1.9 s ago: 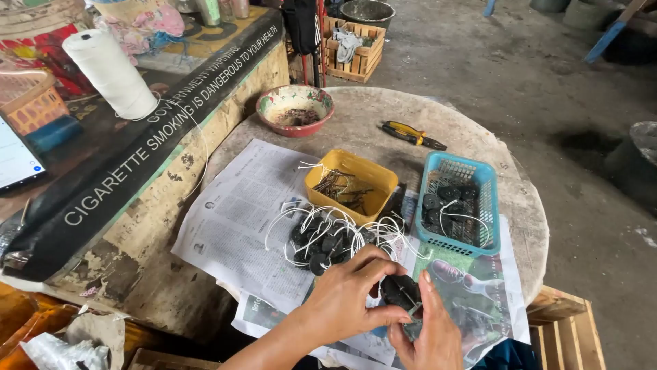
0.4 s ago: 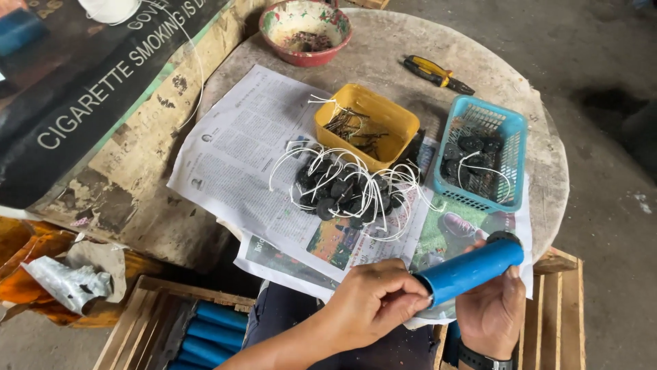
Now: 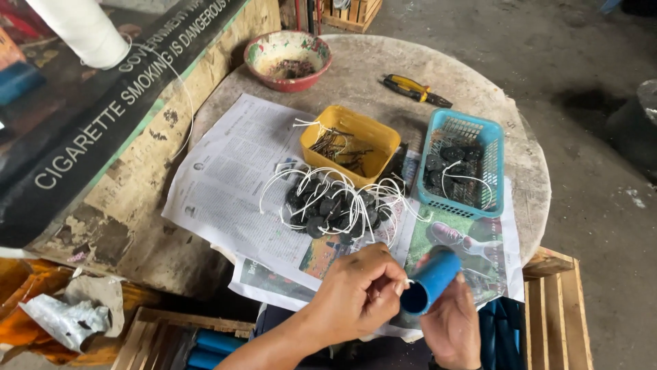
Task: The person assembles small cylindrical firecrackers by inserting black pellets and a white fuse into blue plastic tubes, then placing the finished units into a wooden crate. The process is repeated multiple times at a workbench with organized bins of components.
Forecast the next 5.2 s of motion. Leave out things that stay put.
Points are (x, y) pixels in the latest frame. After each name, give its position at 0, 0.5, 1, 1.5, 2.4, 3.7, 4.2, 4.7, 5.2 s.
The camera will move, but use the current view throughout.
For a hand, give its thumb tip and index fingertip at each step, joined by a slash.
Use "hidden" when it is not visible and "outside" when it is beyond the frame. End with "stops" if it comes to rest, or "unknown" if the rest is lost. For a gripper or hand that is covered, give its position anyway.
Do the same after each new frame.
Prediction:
blue plastic tube: (431, 280) (358, 294) (432, 296) (418, 293) (453, 288) (432, 269) (435, 269) stops
black disc with white string: (443, 251) (425, 261) (406, 273) (385, 284) (424, 286) hidden hidden hidden hidden
left hand: (395, 285)/(397, 291) (375, 265)/(372, 269) (427, 283)/(427, 284) (408, 115)/(388, 121) (373, 129)/(375, 124) (421, 277)/(413, 272) (425, 281)/(420, 278) (422, 280)/(422, 283) (429, 271)/(417, 279)
right hand: (463, 276)/(434, 255) (433, 286)/(427, 259) (427, 295)/(421, 281) (429, 302)/(431, 310) (472, 276)/(466, 294) (441, 261)/(435, 260) (445, 264)/(440, 262) (448, 264)/(442, 265) (446, 261)/(441, 269)

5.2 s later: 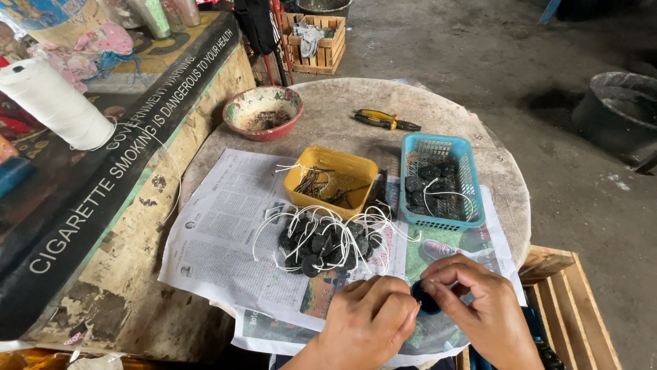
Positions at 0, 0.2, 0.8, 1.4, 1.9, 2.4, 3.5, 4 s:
blue plastic tube: (424, 297) (426, 296) (410, 291) (410, 286) (398, 295) (399, 299) (401, 307) (389, 316)
black disc with white string: hidden hidden hidden hidden (369, 292) (374, 289) (369, 302) (365, 305)
thin rusty nail: (410, 297) (408, 295) (401, 290) (397, 285) (400, 301) (402, 308) (402, 310) (395, 322)
left hand: (411, 298)/(401, 309) (410, 298)/(399, 309) (379, 292)/(377, 301) (377, 281)/(389, 302) (390, 310)/(388, 329) (398, 326)/(375, 327) (390, 316)/(358, 338) (383, 327)/(363, 358)
right hand: (431, 284)/(428, 292) (431, 284)/(427, 291) (409, 301)/(414, 269) (404, 302)/(413, 267) (400, 313)/(413, 283) (397, 319)/(417, 291) (423, 296)/(424, 302) (412, 310)/(408, 314)

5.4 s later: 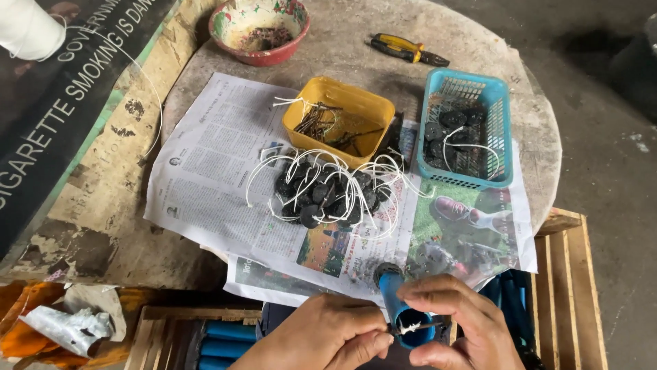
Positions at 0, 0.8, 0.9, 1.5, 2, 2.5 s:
blue plastic tube: (403, 306) (393, 308) (393, 308) (483, 276) (434, 269) (412, 283)
black disc with white string: (388, 272) (377, 271) (378, 271) (392, 285) (371, 281) (369, 294)
thin rusty nail: (417, 327) (403, 339) (404, 340) hidden hidden hidden
left hand: (391, 338)/(380, 349) (380, 357)/(382, 355) (380, 361)/(380, 355) (371, 325)/(360, 242) (384, 303)/(369, 256) (385, 313)/(373, 259)
right hand: (413, 351)/(409, 299) (408, 360)/(396, 310) (411, 360)/(397, 312) (550, 277)/(539, 248) (484, 259)/(472, 255) (392, 313)/(383, 279)

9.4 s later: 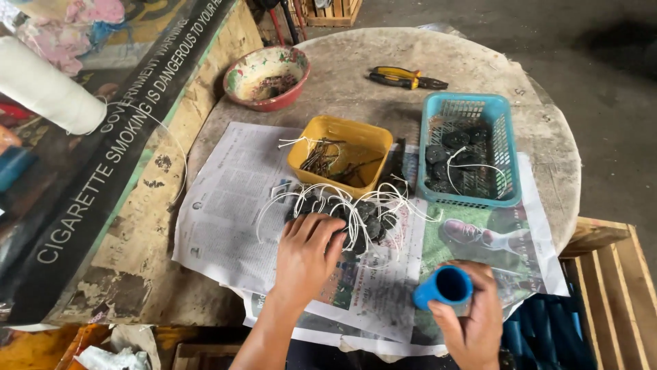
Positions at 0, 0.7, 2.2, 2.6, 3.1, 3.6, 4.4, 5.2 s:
blue plastic tube: (442, 289) (444, 285) (428, 304) (425, 286) (409, 300) (419, 294) hidden (419, 290)
left hand: (342, 232)/(342, 225) (379, 202)/(387, 202) (321, 250)/(304, 263) (341, 302)/(326, 303) (371, 315)/(351, 305) (453, 339)/(475, 244) (507, 295)/(523, 238) (416, 293)/(410, 249)
right hand: (436, 298)/(455, 269) (434, 299)/(444, 270) (415, 318)/(418, 271) (416, 300)/(425, 255) (395, 316)/(404, 269) (417, 304)/(412, 259) (401, 303)/(401, 280) (403, 294)/(402, 268)

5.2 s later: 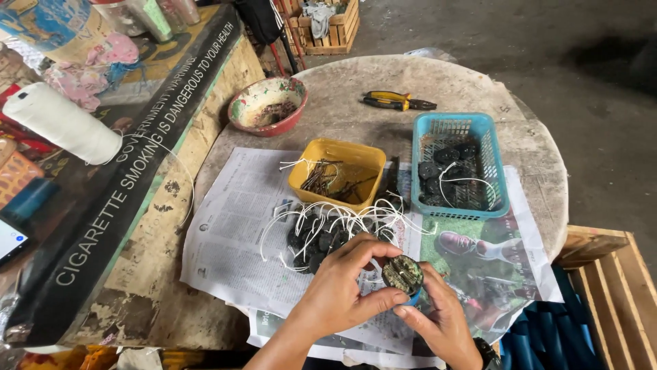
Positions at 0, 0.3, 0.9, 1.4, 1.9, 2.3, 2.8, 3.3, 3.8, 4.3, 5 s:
blue plastic tube: (411, 294) (408, 293) (408, 284) (454, 283) (430, 284) (374, 254) (374, 284) (386, 257) (416, 277) (397, 276) (383, 277)
black disc with white string: (402, 273) (401, 276) (437, 259) (478, 239) (446, 248) (426, 247) (399, 245) (370, 243) hidden hidden hidden
left hand: (404, 294)/(398, 254) (400, 299)/(391, 257) (383, 301)/(372, 257) (381, 331)/(388, 307) (372, 301)/(370, 304) (375, 261)/(366, 264) (379, 265)/(370, 264) (403, 277)/(383, 274) (405, 256)/(398, 259) (357, 169)/(357, 176) (350, 248)/(356, 225)
right hand: (397, 300)/(397, 276) (397, 301)/(396, 271) (429, 288)/(432, 259) (493, 257)/(473, 237) (472, 269)/(455, 252) (414, 299)/(432, 255) (378, 298)/(379, 274) (384, 295)/(389, 278) (410, 297)/(416, 306) (407, 282)/(411, 295) (399, 279)/(400, 292)

